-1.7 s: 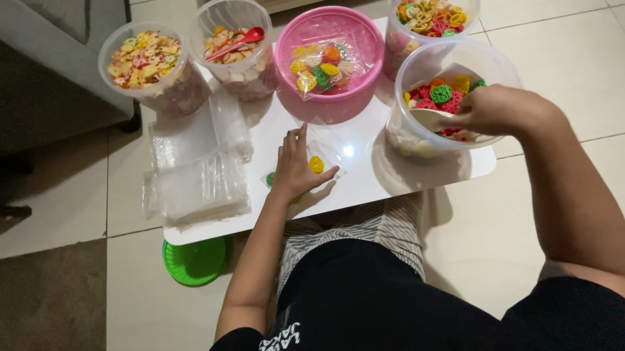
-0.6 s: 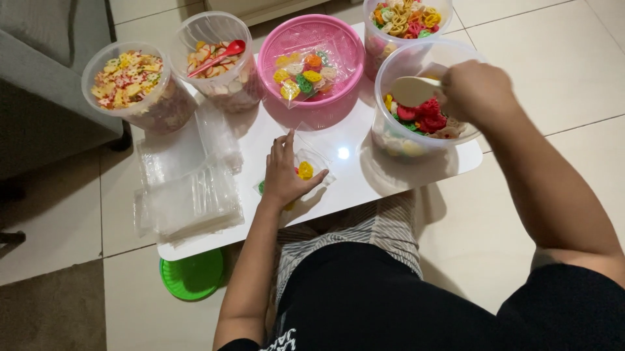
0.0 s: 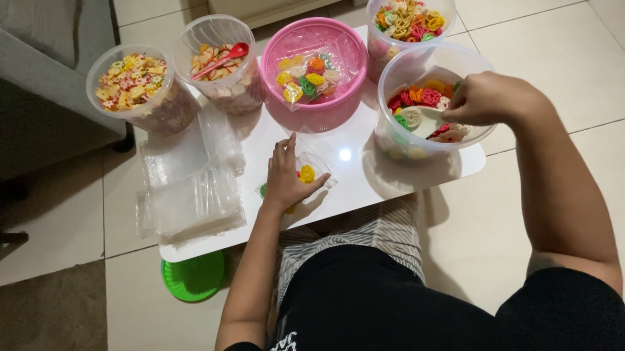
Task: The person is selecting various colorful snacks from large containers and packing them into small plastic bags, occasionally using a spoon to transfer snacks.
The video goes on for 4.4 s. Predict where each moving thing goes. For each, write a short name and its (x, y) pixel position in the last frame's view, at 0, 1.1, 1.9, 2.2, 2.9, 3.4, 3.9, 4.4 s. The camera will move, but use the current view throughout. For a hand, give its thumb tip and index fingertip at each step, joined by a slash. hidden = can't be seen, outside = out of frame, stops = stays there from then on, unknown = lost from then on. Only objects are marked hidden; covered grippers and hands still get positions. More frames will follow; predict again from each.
white plastic spoon: (435, 119) (430, 96) (369, 127) (363, 129) (422, 101) (434, 111) (439, 103) (405, 100)
small clear bag of colorful crackers: (300, 177) (299, 179) (315, 186) stops
white round lattice cracker: (411, 118) (401, 104) (349, 139) (320, 166) (309, 163) stops
yellow round lattice cracker: hidden hidden hidden hidden hidden (413, 124) (407, 116) (370, 115)
left hand: (328, 177)/(295, 134) (327, 178)/(295, 136) (341, 187)/(314, 138) (344, 188)/(315, 141) (338, 180)/(306, 135) (337, 180)/(306, 136) (338, 181)/(306, 137) (346, 184)/(310, 133)
right hand: (437, 116)/(458, 128) (445, 98)/(451, 108) (385, 119)/(409, 128) (384, 132)/(398, 130) (433, 102)/(438, 100) (445, 111)/(454, 116) (457, 103)/(465, 113) (425, 102)/(425, 105)

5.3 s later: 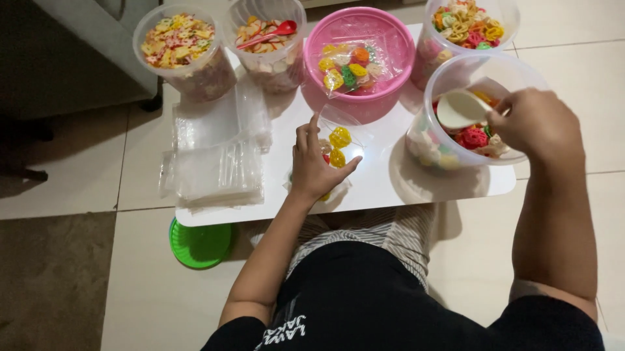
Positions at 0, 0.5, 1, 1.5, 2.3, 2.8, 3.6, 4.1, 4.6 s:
small clear bag of colorful crackers: (330, 159) (324, 159) (324, 168) (324, 162) (327, 176) (325, 183) stops
white round lattice cracker: (324, 146) (320, 150) (316, 153) (311, 147) (315, 165) (312, 171) (314, 173) stops
yellow round lattice cracker: (340, 137) (320, 132) (319, 139) (313, 134) (324, 150) (321, 157) (323, 160) stops
left hand: (359, 160)/(318, 112) (343, 138)/(300, 118) (325, 153)/(316, 135) (313, 140)/(311, 129) (316, 139)/(320, 140) (323, 144)/(322, 143) (324, 147)/(322, 145) stops
right hand: (491, 117)/(493, 122) (333, 149)/(339, 129) (327, 136)/(325, 130) (320, 159)/(325, 149) (330, 136)/(330, 138) (325, 146)/(326, 144) (325, 147)/(328, 145) (323, 149)/(327, 146) (323, 151)/(327, 149)

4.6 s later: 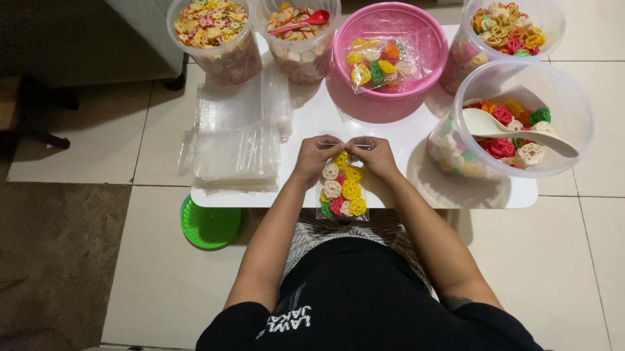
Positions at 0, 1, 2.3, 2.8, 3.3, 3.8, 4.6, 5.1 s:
small clear bag of colorful crackers: (342, 182) (342, 178) (347, 179) (347, 177) (346, 175) (344, 173) (343, 157) (350, 151)
white round lattice cracker: (330, 172) (329, 167) (334, 170) (334, 168) (332, 167) (330, 165) (328, 148) (338, 139)
yellow round lattice cracker: (341, 159) (340, 153) (344, 157) (345, 156) (343, 153) (341, 151) (339, 135) (351, 127)
left hand: (347, 146)/(344, 142) (330, 132)/(339, 137) (339, 136)/(344, 140) (335, 132)/(342, 142) (328, 129)/(339, 138) (329, 130)/(338, 135) (324, 128)/(335, 129) (340, 134)/(345, 140)
right hand: (342, 146)/(346, 144) (357, 135)/(351, 140) (345, 143)/(348, 140) (355, 134)/(350, 137) (362, 129)/(349, 137) (361, 132)/(351, 139) (340, 174)/(343, 161) (343, 155)/(345, 154)

